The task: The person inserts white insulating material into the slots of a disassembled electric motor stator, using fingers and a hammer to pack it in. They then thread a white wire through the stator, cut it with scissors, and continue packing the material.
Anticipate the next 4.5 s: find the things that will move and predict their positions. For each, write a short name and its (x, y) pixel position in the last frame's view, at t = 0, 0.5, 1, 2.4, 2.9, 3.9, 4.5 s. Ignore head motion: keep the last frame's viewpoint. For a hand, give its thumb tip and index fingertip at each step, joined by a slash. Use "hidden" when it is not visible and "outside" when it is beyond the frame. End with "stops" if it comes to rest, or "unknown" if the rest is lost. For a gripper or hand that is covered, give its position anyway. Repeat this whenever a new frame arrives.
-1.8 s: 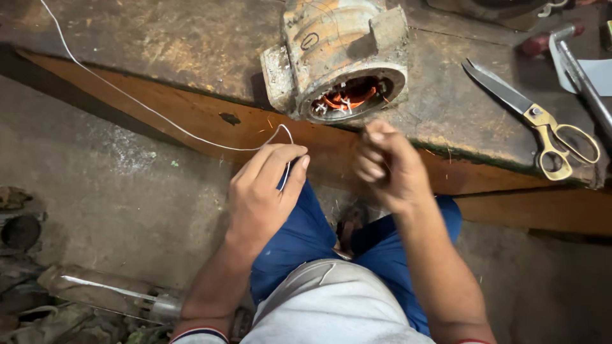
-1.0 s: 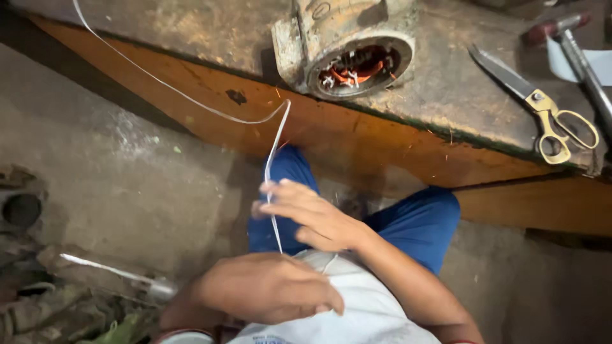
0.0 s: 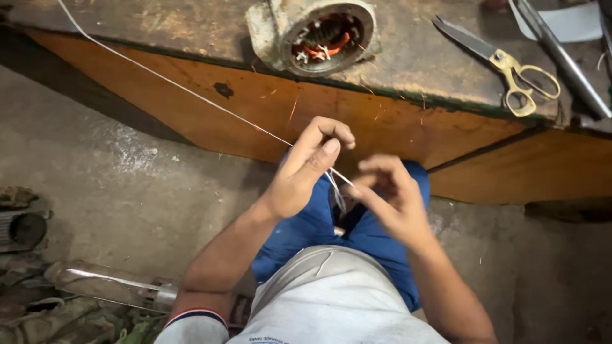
grey motor stator with copper windings: (314, 31) (314, 31) (314, 31) (311, 15) (317, 20) (318, 19) (297, 16)
white binding string: (229, 113) (213, 114) (201, 111) (203, 112) (193, 102) (187, 115) (213, 115)
left hand: (333, 149)/(347, 142) (286, 153)/(278, 126) (343, 130)/(351, 100) (328, 76)/(321, 66) (326, 113)/(338, 113) (326, 91)/(317, 75) (327, 75)/(316, 73)
right hand: (357, 190)/(361, 169) (424, 173)/(428, 172) (368, 130)/(387, 100) (336, 45)/(330, 38) (342, 138)/(334, 128) (344, 61)/(342, 57) (301, 71)/(313, 57)

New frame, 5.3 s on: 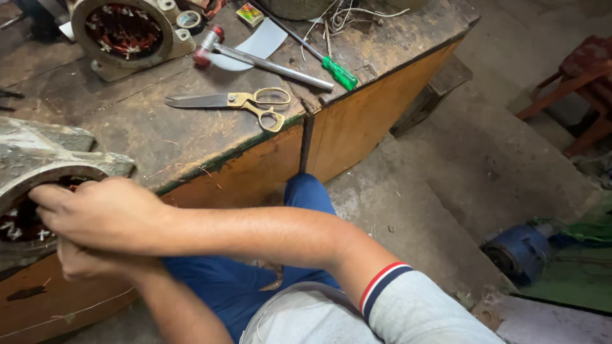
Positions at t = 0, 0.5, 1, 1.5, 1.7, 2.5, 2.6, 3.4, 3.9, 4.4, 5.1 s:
grey motor stator with copper windings: (43, 177) (19, 199) stops
white binding string: (67, 315) (80, 220) outside outside outside outside outside outside outside outside outside
brass-handled scissors: (239, 100) (239, 100) (239, 100) (239, 100) (239, 100) (239, 100) (239, 100) (239, 100) (239, 100) (259, 119) (175, 257)
left hand: (81, 213)/(75, 216) (111, 232)/(103, 235) (95, 248)/(107, 241) (45, 240)/(58, 225) (95, 257)/(104, 242) (94, 236)/(95, 236) (99, 231)/(101, 231) (98, 252)/(98, 274) (99, 247)/(89, 239) (99, 263)/(91, 262) (78, 260)/(77, 260)
right hand: (66, 224)/(64, 215) (136, 252)/(126, 226) (173, 217)/(173, 216) (174, 239)/(160, 235) (192, 259)/(179, 255) (124, 223)/(107, 214) (122, 219)/(109, 204) (125, 213)/(102, 222) (162, 221)/(137, 225) (290, 152)/(287, 133) (229, 245)/(230, 268)

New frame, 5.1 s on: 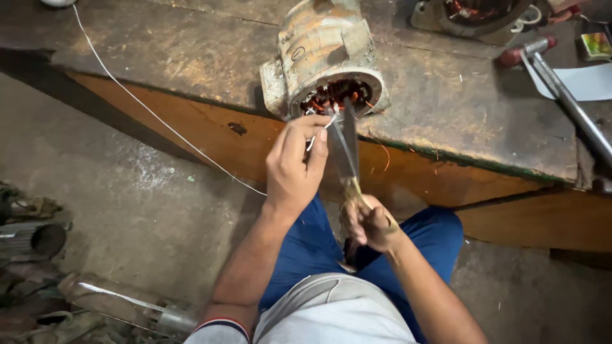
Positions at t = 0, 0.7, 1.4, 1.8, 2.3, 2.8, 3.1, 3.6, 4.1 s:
grey motor stator with copper windings: (327, 63) (327, 63) (327, 63) (327, 63) (329, 72) (338, 74) (334, 74) (338, 71) (340, 70)
white binding string: (172, 130) (185, 117) (191, 142) (188, 155) (166, 131) stops
brass-handled scissors: (350, 183) (341, 177) (508, 117) stops
red-tipped hammer with steel handle: (566, 100) (566, 100) (544, 89) (576, 89) (397, 177) (358, 149) (356, 148) (369, 159) (372, 145)
left hand: (323, 132)/(320, 131) (307, 124)/(306, 130) (174, 103)/(162, 102) (205, 127)/(180, 95) (257, 53)/(271, 11) (286, 47)/(292, 23) (281, 48)/(290, 27) (285, 43)/(291, 21) (291, 40)/(297, 16)
right hand: (385, 213)/(357, 225) (367, 207)/(347, 217) (556, 130)/(565, 115) (599, 131)/(609, 125) (414, 213)/(410, 190) (383, 195)/(388, 169) (382, 194)/(391, 168) (376, 194)/(378, 170) (413, 190)/(386, 169)

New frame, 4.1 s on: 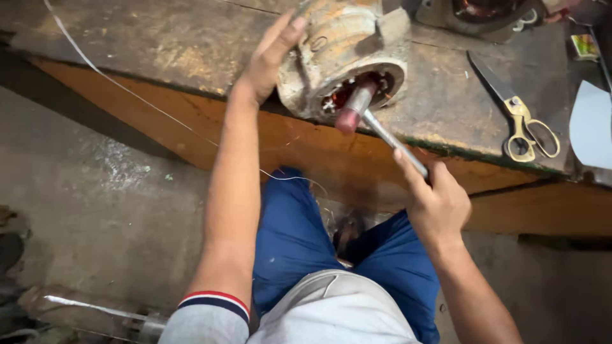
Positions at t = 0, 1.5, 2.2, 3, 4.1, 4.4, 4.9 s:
grey motor stator with copper windings: (344, 59) (347, 61) (351, 53) (383, 60) (390, 65) stops
red-tipped hammer with steel handle: (384, 136) (404, 130) (409, 160) (429, 177) (402, 161) (398, 154) (405, 138)
left hand: (298, 25)/(298, 0) (296, 37)/(298, 5) (308, 37)/outside (341, 52)/(333, 5) (367, 105)/(342, 58) (367, 103)/(340, 56) (385, 115)/(346, 62)
right hand: (417, 181)/(393, 160) (403, 181)/(412, 154) (430, 201)/(422, 178) (425, 224)/(437, 198) (431, 194)/(416, 173) (425, 197)/(413, 173) (395, 190)/(407, 165)

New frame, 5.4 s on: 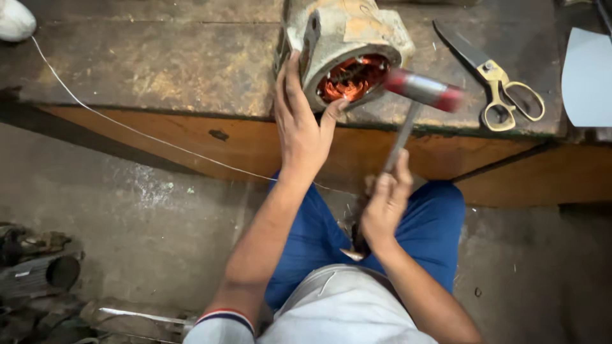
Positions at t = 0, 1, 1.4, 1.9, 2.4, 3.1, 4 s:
grey motor stator with copper windings: (346, 53) (340, 45) (337, 46) (301, 49) (295, 52) (292, 41) (292, 39)
red-tipped hammer with steel handle: (404, 134) (388, 129) (514, 67) (530, 42) (532, 42) (544, 72) (544, 72)
left hand: (345, 102)/(291, 60) (336, 96)/(288, 56) (307, 86)/(282, 53) (301, 95)/(254, 68) (261, 73)/(244, 19) (297, 52)/(304, 10) (292, 162)/(274, 138)
right hand: (383, 177)/(397, 151) (427, 176)/(412, 152) (528, 135)/(529, 107) (556, 82)/(555, 64) (560, 100)/(559, 79) (475, 77)/(494, 34) (385, 103)/(390, 71)

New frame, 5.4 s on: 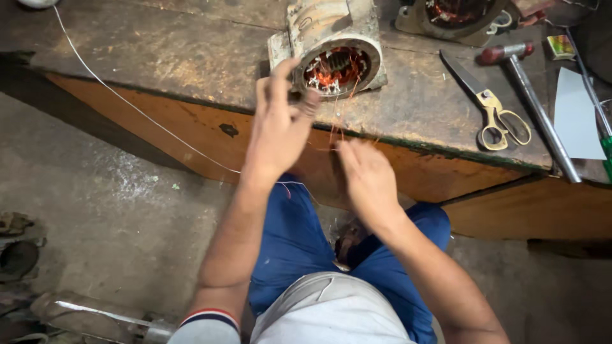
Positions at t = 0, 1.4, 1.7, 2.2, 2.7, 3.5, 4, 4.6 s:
left hand: (312, 103)/(295, 63) (319, 172)/(323, 169) (335, 115)/(315, 93) (341, 92)/(322, 82) (331, 171)/(348, 160) (347, 105)/(340, 101) (311, 114)/(318, 112) (331, 80)/(330, 73)
right hand: (346, 162)/(340, 143) (349, 171)/(342, 158) (338, 200)/(327, 180) (348, 216)/(338, 201) (345, 141)/(316, 115) (346, 211)/(328, 194) (331, 113)/(325, 105) (351, 89)/(339, 83)

